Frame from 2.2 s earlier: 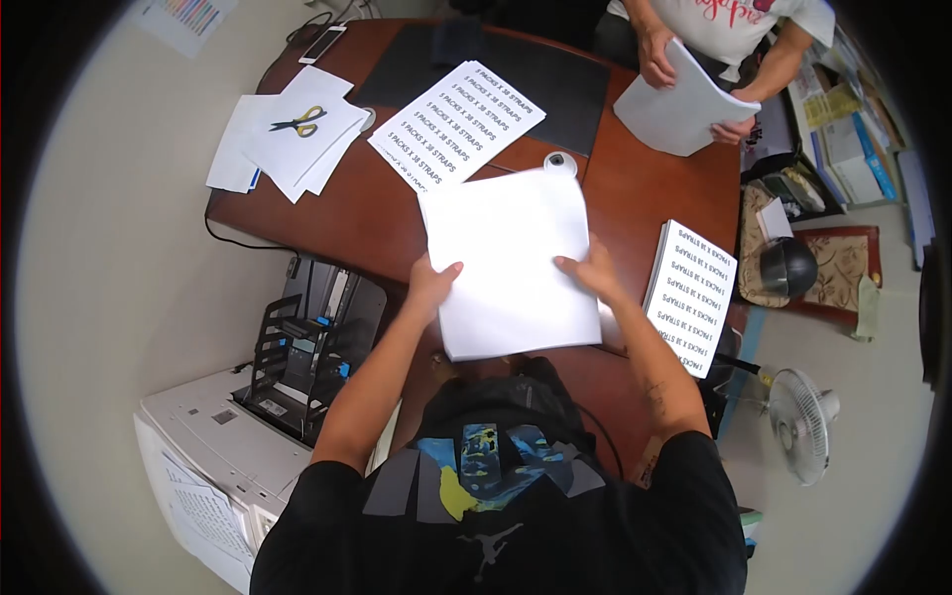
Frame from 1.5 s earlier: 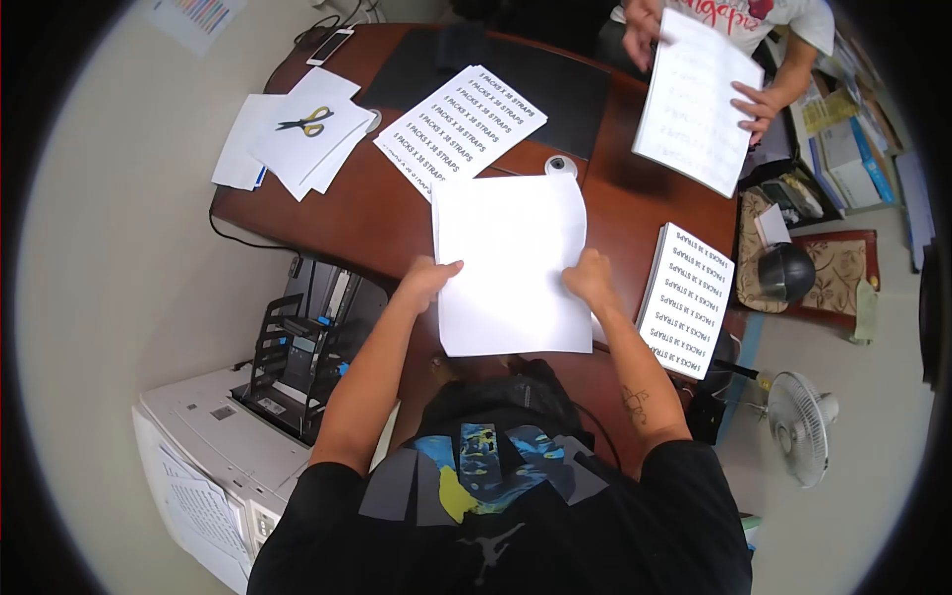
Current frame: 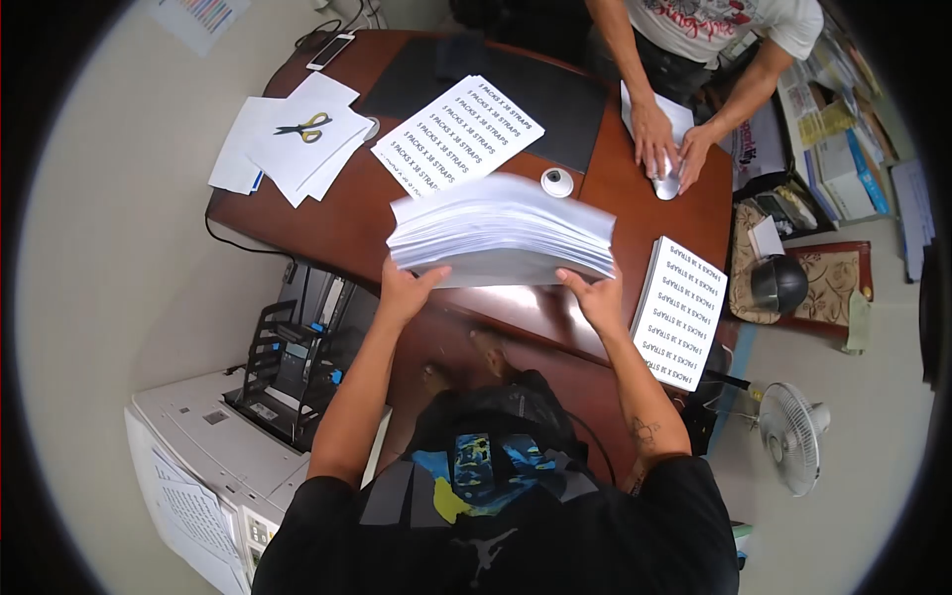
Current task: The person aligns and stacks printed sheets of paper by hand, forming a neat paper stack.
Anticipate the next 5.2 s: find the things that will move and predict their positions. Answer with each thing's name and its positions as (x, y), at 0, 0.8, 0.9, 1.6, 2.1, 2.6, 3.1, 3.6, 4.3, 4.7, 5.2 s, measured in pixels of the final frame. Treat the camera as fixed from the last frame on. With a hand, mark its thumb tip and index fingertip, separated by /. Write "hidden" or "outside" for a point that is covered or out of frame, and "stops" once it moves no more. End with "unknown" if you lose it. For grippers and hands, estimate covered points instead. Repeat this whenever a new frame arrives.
stack of white paper sheets: (503, 245) (498, 249) (498, 255) (504, 289) (509, 293) (517, 310) (521, 297) (513, 298) (526, 293) (524, 293) (517, 294)
left hand: (446, 266)/(432, 237) (443, 265)/(434, 236) (443, 262)/(433, 236) (463, 331)/(470, 324) (466, 320)/(458, 307) (482, 304)/(473, 278) (518, 299)/(508, 260) (483, 289)/(482, 288) (511, 286)/(504, 233) (519, 291)/(508, 237) (490, 296)/(474, 263)
right hand: (563, 267)/(576, 242) (550, 264)/(563, 240) (550, 266)/(560, 245) (537, 318)/(530, 334) (545, 328)/(555, 311) (546, 312)/(551, 306) (524, 318)/(544, 296) (543, 332)/(558, 317) (530, 290)/(554, 251) (525, 296)/(557, 256) (546, 306)/(564, 292)

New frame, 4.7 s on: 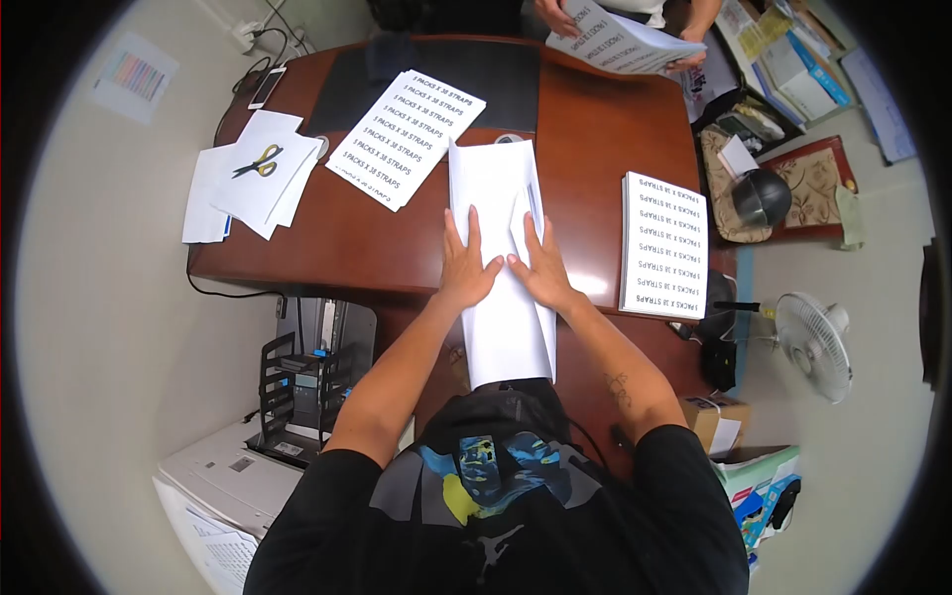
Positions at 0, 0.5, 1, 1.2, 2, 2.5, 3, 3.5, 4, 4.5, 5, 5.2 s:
stack of white paper sheets: (503, 259) (497, 263) (485, 269) (490, 255) (491, 256) (486, 206) (500, 200) (491, 210) (485, 220) (478, 215) (482, 252) (484, 243)
left hand: (497, 259)/(473, 209) (470, 271)/(447, 243) (447, 240)/(442, 247) (448, 250)/(435, 243) (471, 238)/(434, 225) (436, 228)/(440, 219) (458, 213)/(444, 189) (448, 212)/(430, 183) (446, 233)/(423, 207) (449, 237)/(431, 215) (472, 272)/(460, 269) (443, 255)/(453, 263)
right hand: (505, 262)/(526, 216) (529, 267)/(544, 250) (527, 275)/(539, 264) (527, 244)/(538, 232) (527, 238)/(548, 227) (539, 224)/(539, 212) (537, 212)/(550, 188) (538, 209)/(560, 181) (524, 232)/(543, 204) (510, 224)/(518, 208) (490, 251)/(500, 238) (515, 232)/(514, 234)

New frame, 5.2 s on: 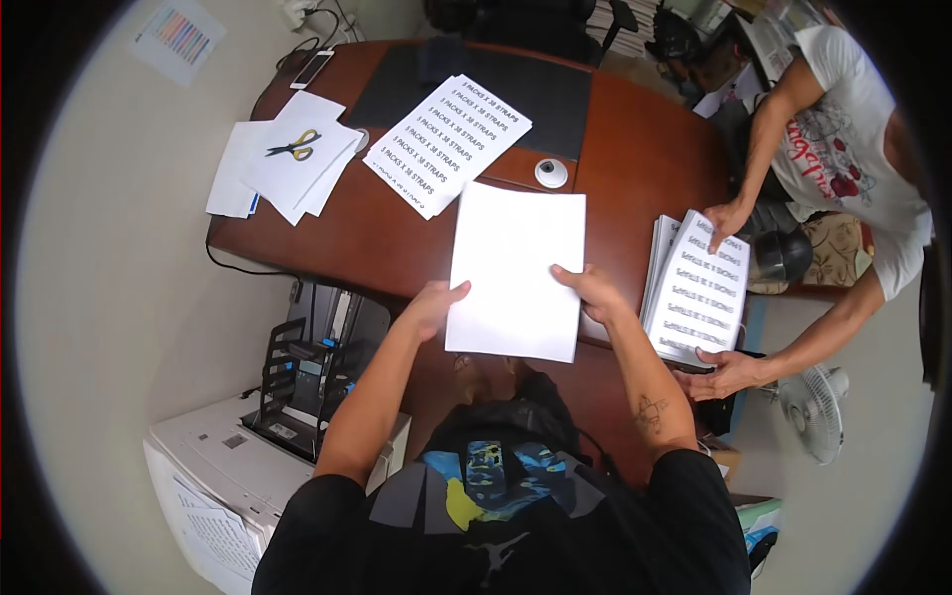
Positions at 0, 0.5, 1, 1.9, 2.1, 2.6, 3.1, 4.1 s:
stack of white paper sheets: (516, 272) (516, 230) (530, 238) (515, 311) (520, 313) (512, 304) (516, 290) (544, 249)
left hand: (474, 278)/(482, 285) (468, 258)/(474, 254) (490, 248)/(473, 221) (476, 335)/(487, 328) (480, 333)/(478, 317) (495, 324)/(490, 309) (496, 298)/(491, 295) (507, 257)/(495, 223)
right hand: (548, 267)/(546, 267) (564, 259)/(561, 248) (562, 252)/(574, 230) (573, 339)/(555, 347) (538, 357)/(536, 356) (536, 333)/(542, 317) (534, 317)/(538, 308) (572, 269)/(585, 249)

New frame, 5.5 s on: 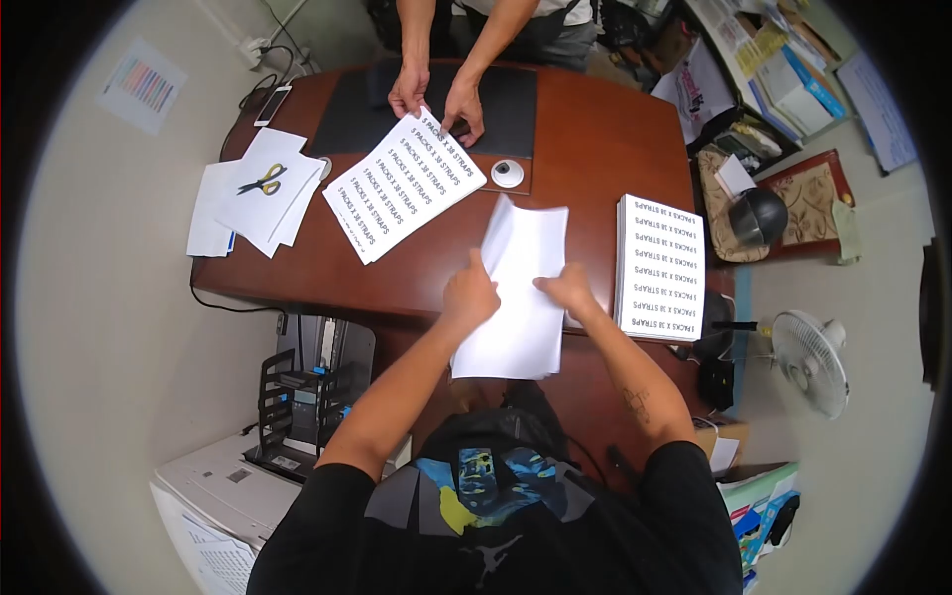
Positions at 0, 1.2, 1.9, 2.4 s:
stack of white paper sheets: (516, 292) (504, 255) (504, 249) (501, 246)
left hand: (487, 286)/(474, 267) (459, 277)/(465, 270) (464, 260)/(453, 233) (466, 260)/(449, 236)
right hand: (533, 281)/(541, 270) (546, 284)/(544, 274) (542, 269)/(559, 237) (535, 263)/(548, 239)

